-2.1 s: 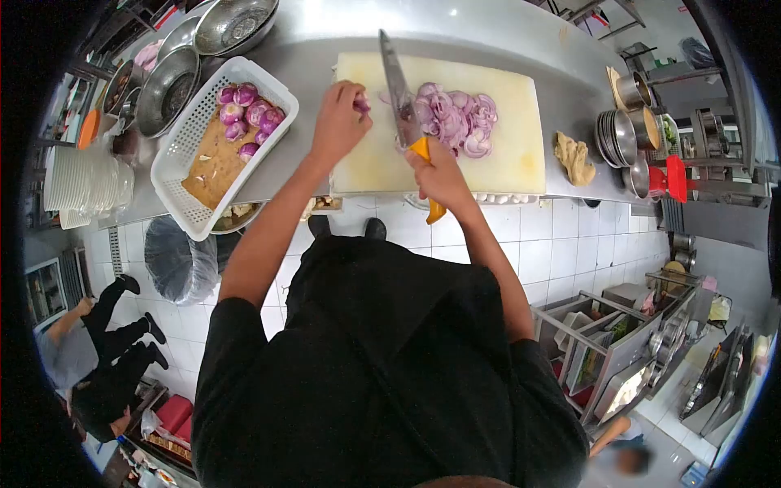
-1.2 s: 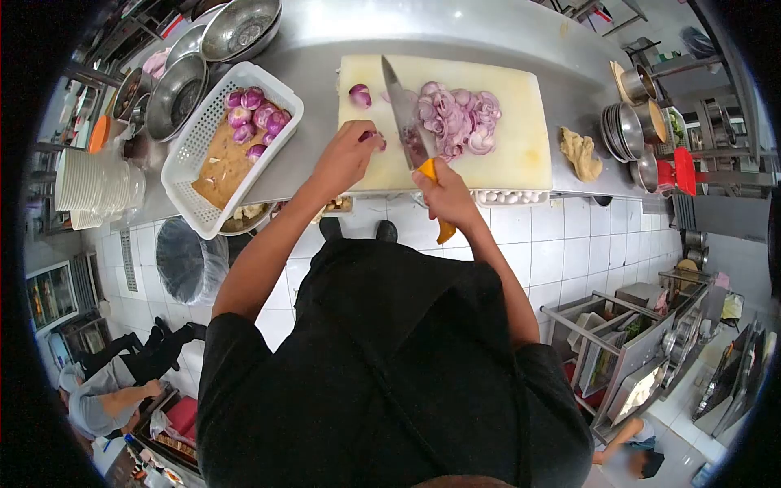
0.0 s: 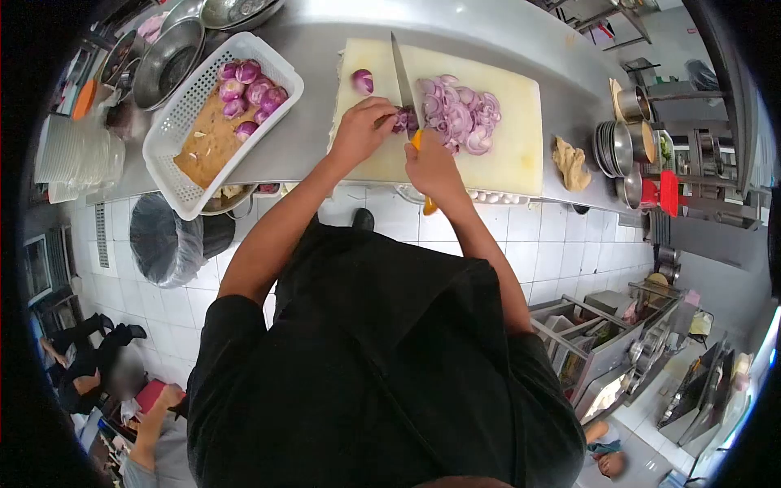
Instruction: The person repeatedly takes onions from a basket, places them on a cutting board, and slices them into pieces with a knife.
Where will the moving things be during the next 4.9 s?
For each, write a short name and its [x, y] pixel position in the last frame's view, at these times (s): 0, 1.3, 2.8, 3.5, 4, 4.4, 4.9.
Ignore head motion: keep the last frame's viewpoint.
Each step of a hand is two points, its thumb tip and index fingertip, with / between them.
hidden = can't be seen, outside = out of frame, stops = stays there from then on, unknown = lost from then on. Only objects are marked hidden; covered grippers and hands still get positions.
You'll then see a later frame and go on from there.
chef's knife with orange handle: [411, 118] [415, 118] [403, 119] [419, 125] [418, 138] [409, 119] [417, 136]
right hand: [411, 149]/[425, 144] [415, 146]/[425, 142] [402, 149]/[412, 138] [418, 150]/[432, 145] [416, 161]/[429, 159] [405, 143]/[419, 140] [418, 163]/[428, 160]

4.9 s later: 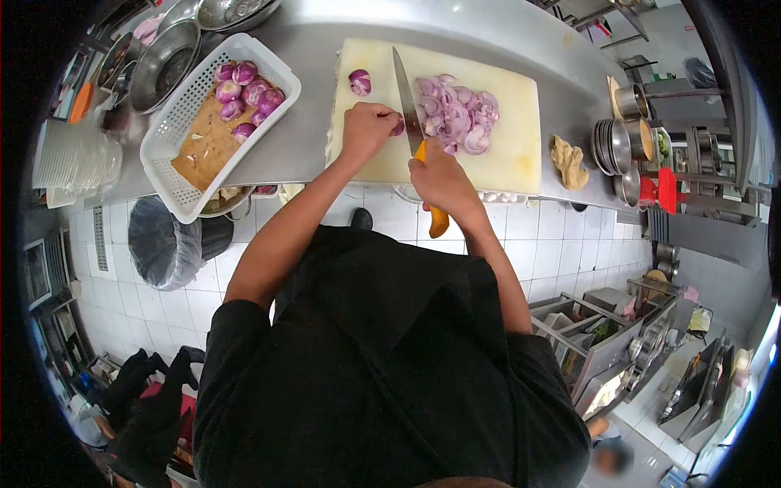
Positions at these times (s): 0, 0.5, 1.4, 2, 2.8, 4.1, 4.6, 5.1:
chef's knife with orange handle: [415, 137] [408, 121] [410, 134] [410, 135] [440, 111] [395, 151] [415, 144] [407, 144]
left hand: [395, 116]/[396, 118] [394, 115]/[394, 116] [395, 117]/[393, 118] [392, 116]/[395, 120] [403, 116]/[397, 107] [372, 116]/[373, 106] [381, 140]/[381, 133] [389, 138]/[387, 131]
right hand: [416, 163]/[426, 160] [407, 149]/[417, 143] [407, 159]/[418, 152] [410, 159]/[419, 153] [433, 135]/[444, 132] [392, 178]/[402, 177] [411, 173]/[426, 167] [405, 169]/[418, 167]

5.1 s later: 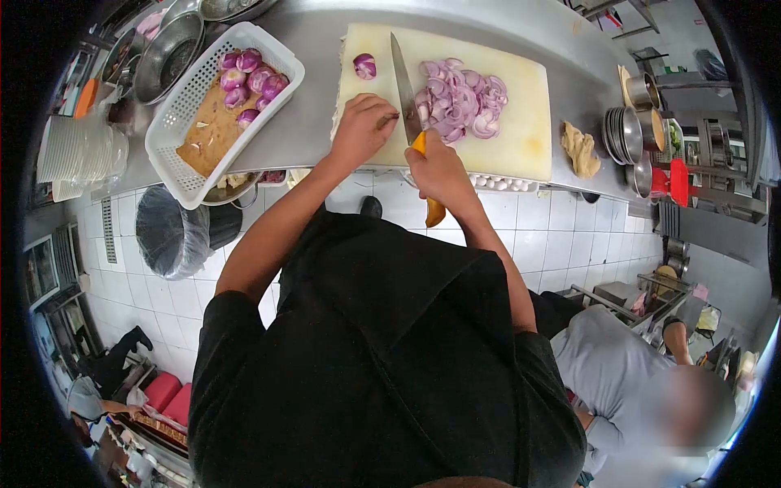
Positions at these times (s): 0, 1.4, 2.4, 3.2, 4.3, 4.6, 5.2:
chef's knife with orange handle: [412, 126] [408, 115] [404, 116] [400, 115] [406, 123] [430, 117] [417, 116]
peeled red onion: [365, 66] [365, 66] [365, 66] [365, 66] [366, 68] [391, 93] [395, 98]
left hand: [394, 121]/[393, 113] [393, 115]/[393, 111] [386, 114]/[388, 110] [385, 114]/[388, 110] [368, 73]/[371, 64] [389, 97]/[392, 87] [388, 96]/[388, 86]
right hand: [410, 151]/[424, 150] [404, 140]/[418, 138] [401, 138]/[415, 137] [398, 141]/[413, 137] [397, 145]/[409, 147] [430, 141]/[445, 136] [415, 137]/[427, 132]

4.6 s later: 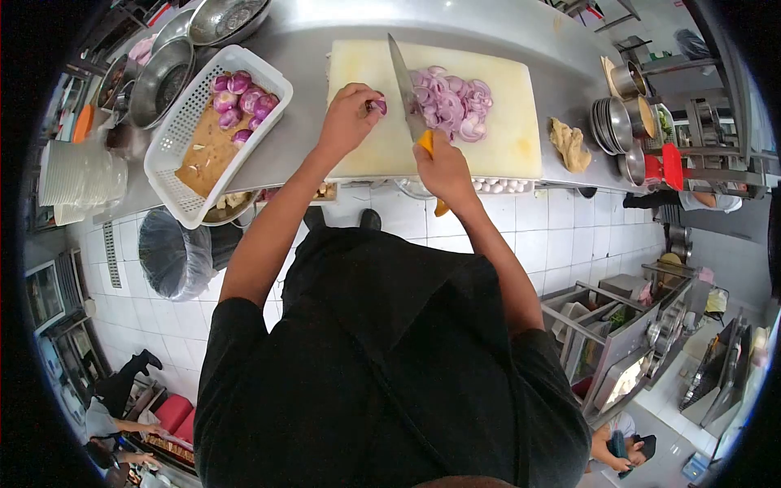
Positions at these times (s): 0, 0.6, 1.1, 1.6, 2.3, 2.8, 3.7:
chef's knife with orange handle: [416, 124] [403, 125] [396, 107] [400, 112] [390, 107] [394, 105] [399, 109]
right hand: [418, 148]/[432, 143] [403, 145]/[414, 140] [397, 131]/[409, 120] [400, 133]/[411, 127] [393, 133]/[403, 122] [392, 128]/[407, 123] [403, 136]/[414, 126]

